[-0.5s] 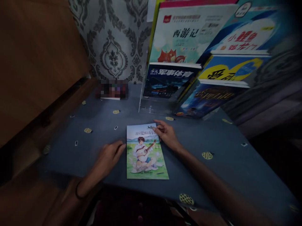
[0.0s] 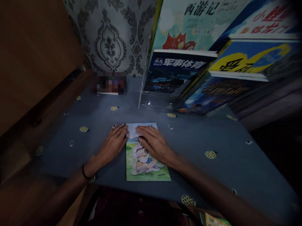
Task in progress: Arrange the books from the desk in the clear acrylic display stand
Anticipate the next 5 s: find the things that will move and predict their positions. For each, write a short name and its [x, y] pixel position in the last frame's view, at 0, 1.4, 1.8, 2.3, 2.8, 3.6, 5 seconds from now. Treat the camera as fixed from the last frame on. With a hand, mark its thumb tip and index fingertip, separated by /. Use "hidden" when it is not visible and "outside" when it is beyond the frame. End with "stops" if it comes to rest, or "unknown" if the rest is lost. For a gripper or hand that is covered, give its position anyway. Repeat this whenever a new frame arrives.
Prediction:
left hand: [127, 137]/[129, 134] [130, 138]/[134, 130] [151, 136]/[155, 130] [156, 146]/[164, 142] [159, 175]/[169, 172] [133, 148]/[139, 139] [130, 142]/[131, 131]
right hand: [140, 138]/[134, 128] [157, 127]/[150, 120] [164, 121]/[154, 116] [165, 122]/[153, 118] [163, 123]/[152, 119] [134, 187]/[131, 160] [153, 170]/[154, 152]

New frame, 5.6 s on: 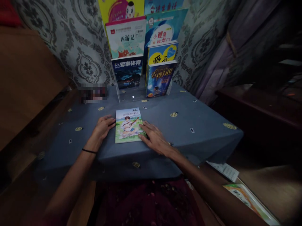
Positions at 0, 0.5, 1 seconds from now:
left hand: [113, 118]/[111, 115] [120, 119]/[121, 117] unknown
right hand: [139, 135]/[138, 125] [139, 132]/[136, 121] [136, 114]/[133, 111]

